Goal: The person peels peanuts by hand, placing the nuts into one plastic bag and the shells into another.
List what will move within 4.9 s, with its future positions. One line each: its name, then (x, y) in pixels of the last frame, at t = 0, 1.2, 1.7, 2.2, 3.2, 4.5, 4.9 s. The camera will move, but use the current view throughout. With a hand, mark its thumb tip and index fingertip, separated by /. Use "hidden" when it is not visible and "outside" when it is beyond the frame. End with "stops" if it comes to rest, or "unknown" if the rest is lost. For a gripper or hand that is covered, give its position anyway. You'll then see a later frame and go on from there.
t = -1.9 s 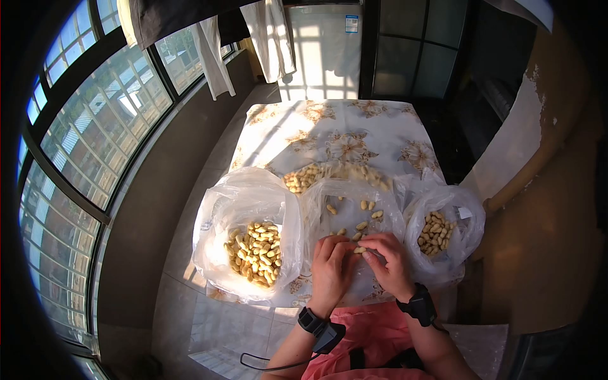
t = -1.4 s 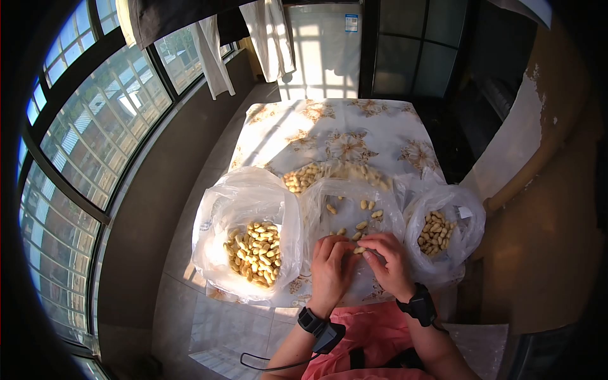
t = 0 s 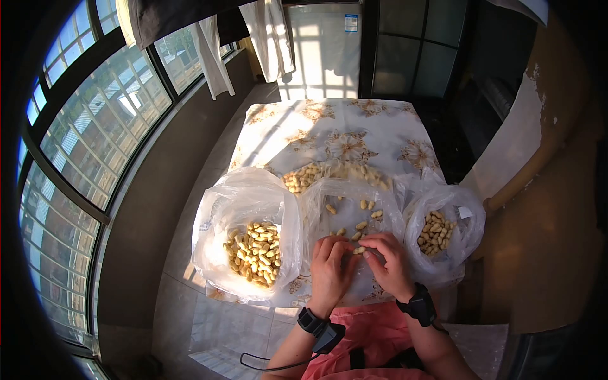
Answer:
left hand: (355, 257)/(350, 248) (266, 264)/(253, 258) (343, 249)/(346, 229) (347, 252)/(349, 239) (347, 250)/(349, 242) (350, 251)/(350, 244) (354, 258)/(356, 248)

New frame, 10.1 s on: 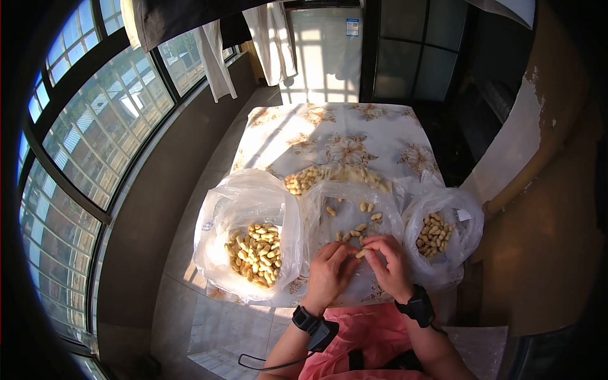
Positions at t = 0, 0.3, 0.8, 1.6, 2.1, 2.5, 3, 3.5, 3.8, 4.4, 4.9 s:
peanut in shell: (361, 254) (361, 254) (358, 251) (359, 255) (355, 248) (324, 261) hidden hidden hidden hidden hidden
left hand: (358, 261)/(354, 251) (361, 262)/(355, 252) (357, 259)/(353, 250) (358, 261)/(352, 251) (353, 254)/(350, 248) (325, 264)/(320, 257) (261, 254)/(249, 248) (352, 251)/(351, 230) (352, 251)/(352, 235) (352, 256)/(351, 246) (352, 255)/(348, 250)

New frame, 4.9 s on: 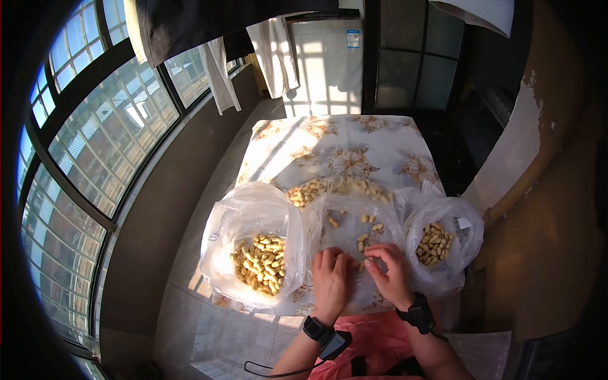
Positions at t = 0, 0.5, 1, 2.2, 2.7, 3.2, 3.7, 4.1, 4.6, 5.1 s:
right hand: (366, 263)/(369, 254) (365, 264)/(368, 256) (361, 271)/(362, 261) (361, 269)/(365, 261) (361, 269)/(365, 261) (360, 268)/(365, 261) (359, 270)/(364, 263) (358, 275)/(362, 269) (361, 274)/(363, 264) (361, 274)/(362, 264)

